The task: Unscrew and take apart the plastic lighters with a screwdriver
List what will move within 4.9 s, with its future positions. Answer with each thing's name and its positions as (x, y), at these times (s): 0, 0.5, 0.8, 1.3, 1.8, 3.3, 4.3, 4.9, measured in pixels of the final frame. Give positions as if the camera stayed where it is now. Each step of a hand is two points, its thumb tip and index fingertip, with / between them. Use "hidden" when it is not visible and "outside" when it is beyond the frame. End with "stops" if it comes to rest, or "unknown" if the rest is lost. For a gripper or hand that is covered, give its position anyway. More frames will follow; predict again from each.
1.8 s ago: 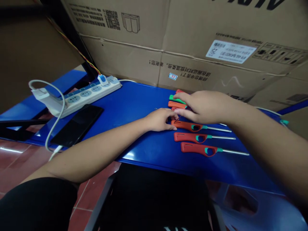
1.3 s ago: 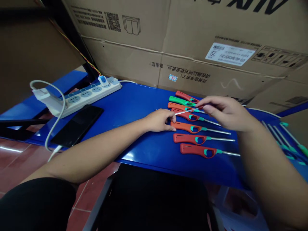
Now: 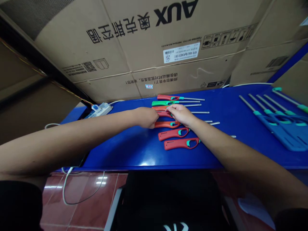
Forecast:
small dark-handled screwdriver: (167, 112) (164, 114) (161, 116) (160, 117) (160, 114) (149, 110) (152, 107) (151, 108)
red utility lighter: (166, 114) (166, 114) (166, 114) (166, 114) (166, 114) (158, 117) stops
left hand: (153, 125)/(150, 126) (156, 126)/(150, 129) (156, 125)/(149, 130) (139, 115)/(137, 118) (138, 114)/(139, 115) (157, 125)/(155, 120) stops
right hand: (166, 108)/(166, 112) (164, 114)/(163, 116) (162, 117)/(162, 118) (162, 116)/(162, 118) (163, 114)/(162, 115) (143, 106)/(154, 112) (147, 112)/(145, 107) (149, 109)/(148, 108)

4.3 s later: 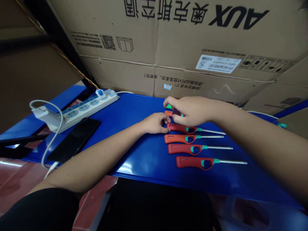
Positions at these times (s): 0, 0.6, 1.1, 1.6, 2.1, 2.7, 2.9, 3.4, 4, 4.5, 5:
small dark-handled screwdriver: (175, 114) (174, 113) (176, 117) (175, 116) (177, 115) (178, 115) (176, 111) (188, 110) (189, 112) (188, 116) (188, 117)
left hand: (169, 131)/(167, 125) (169, 131)/(169, 125) (169, 131)/(169, 125) (169, 132)/(169, 125) (169, 130)/(172, 124) (170, 129)/(170, 125) (169, 129)/(170, 125) (169, 129)/(170, 125) (169, 127)/(169, 127) (168, 124)/(167, 125) (171, 127)/(163, 126)
right hand: (170, 118)/(166, 111) (172, 116)/(168, 112) (173, 111)/(176, 110) (173, 116)/(165, 108) (173, 113)/(170, 106) (176, 117)/(168, 112) (176, 114)/(171, 112) (187, 111)/(180, 109) (191, 110)/(187, 112) (187, 114)/(183, 115) (186, 115)/(181, 116)

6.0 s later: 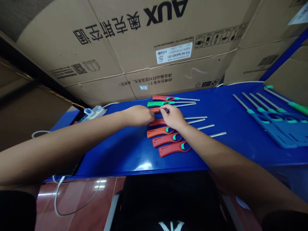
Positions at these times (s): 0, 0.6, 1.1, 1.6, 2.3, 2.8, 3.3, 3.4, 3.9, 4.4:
small dark-handled screwdriver: (165, 110) (164, 110) (162, 111) (162, 112) (162, 112) (162, 111) (148, 108) (147, 108) (150, 109) (147, 111)
left hand: (147, 121)/(146, 124) (149, 125)/(148, 124) (151, 121)/(148, 125) (150, 124)/(149, 125) (149, 125)/(149, 126) (151, 122)/(152, 116) (154, 129)/(155, 122) stops
right hand: (161, 109)/(158, 110) (160, 110)/(158, 111) (160, 111)/(157, 112) (160, 112)/(157, 113) (160, 112)/(157, 113) (158, 112)/(158, 111) (142, 104)/(149, 110) (141, 104)/(148, 110) (143, 105)/(148, 110) (139, 112)/(147, 114)

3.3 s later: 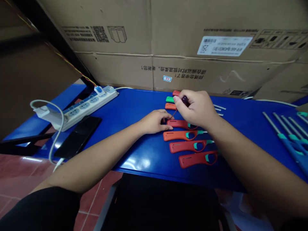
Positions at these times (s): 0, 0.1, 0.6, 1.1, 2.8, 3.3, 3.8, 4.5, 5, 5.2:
small dark-handled screwdriver: (182, 105) (180, 104) (180, 106) (176, 108) (182, 107) (183, 111) (178, 112) (174, 113) stops
red utility lighter: (186, 124) (186, 124) (186, 124) (186, 124) (186, 125) (174, 124) stops
left hand: (172, 129)/(174, 121) (172, 129)/(174, 121) (172, 128)/(174, 121) (172, 129)/(173, 122) (171, 128)/(170, 123) (165, 121)/(164, 126) (168, 123)/(166, 124) (171, 124)/(166, 124) (169, 121)/(166, 121) (167, 125)/(165, 124)
right hand: (176, 99)/(182, 107) (174, 98)/(178, 107) (174, 99)/(177, 107) (167, 107)/(173, 111) (185, 106)/(180, 109) (183, 110)/(178, 110) (179, 114)/(175, 114) stops

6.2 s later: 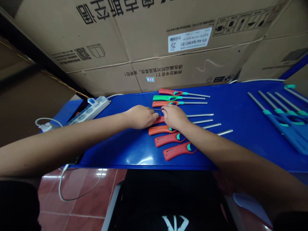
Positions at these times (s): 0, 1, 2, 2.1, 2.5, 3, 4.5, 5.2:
small dark-handled screwdriver: (160, 109) (159, 110) (159, 110) (159, 110) (159, 109) (177, 101) (200, 89) (174, 112)
red utility lighter: (175, 92) (175, 92) (175, 92) (175, 92) (175, 92) (175, 92) (175, 93) (164, 106)
green utility lighter: (170, 98) (170, 98) (170, 98) (170, 98) (170, 98) (170, 98) (167, 102) (155, 122)
orange utility lighter: (170, 103) (170, 103) (170, 103) (170, 103) (170, 103) (170, 103) (170, 108) (166, 128)
red utility lighter: (161, 119) (161, 119) (161, 119) (161, 119) (161, 119) (175, 118) (196, 110) (196, 110)
orange utility lighter: (167, 129) (167, 129) (167, 129) (167, 129) (167, 129) (178, 125) (199, 114) (199, 114)
red utility lighter: (176, 138) (176, 138) (176, 138) (176, 138) (176, 138) (178, 137) (183, 132) (183, 132)
red utility lighter: (186, 148) (186, 148) (186, 148) (186, 148) (186, 148) (193, 146) (193, 141) (193, 141)
left hand: (154, 120)/(152, 119) (154, 119)/(151, 119) (143, 105)/(142, 107) (140, 106)/(139, 107) (143, 111)/(142, 112) (175, 153)/(173, 123) (166, 115)/(167, 93) (154, 140)/(161, 119)
right hand: (163, 110)/(161, 111) (162, 111)/(161, 112) (162, 110)/(161, 111) (162, 110)/(161, 111) (163, 110)/(161, 111) (173, 101)/(169, 97) (190, 86)/(189, 89) (163, 110)/(169, 118)

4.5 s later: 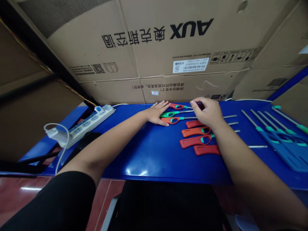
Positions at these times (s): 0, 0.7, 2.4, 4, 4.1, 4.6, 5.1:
small dark-handled screwdriver: (200, 106) (178, 126) (161, 143) (164, 139) (165, 139) (168, 138) (169, 136)
red utility lighter: (177, 107) (167, 118) stops
green utility lighter: (169, 114) (160, 134) (164, 128) stops
orange utility lighter: (172, 120) (169, 139) (168, 145) (170, 143) (170, 144) (170, 140) (170, 141)
left hand: (168, 126)/(170, 106) (157, 151)/(164, 131) (168, 151)/(166, 143) (170, 154)/(169, 145) (170, 154)/(170, 142) (169, 154)/(166, 146) (169, 154)/(166, 146)
right hand: (191, 103)/(190, 105) (169, 123)/(173, 130) (162, 145)/(160, 143) (164, 144)/(165, 139) (162, 140)/(168, 139) (174, 142)/(166, 140) (178, 136)/(169, 140)

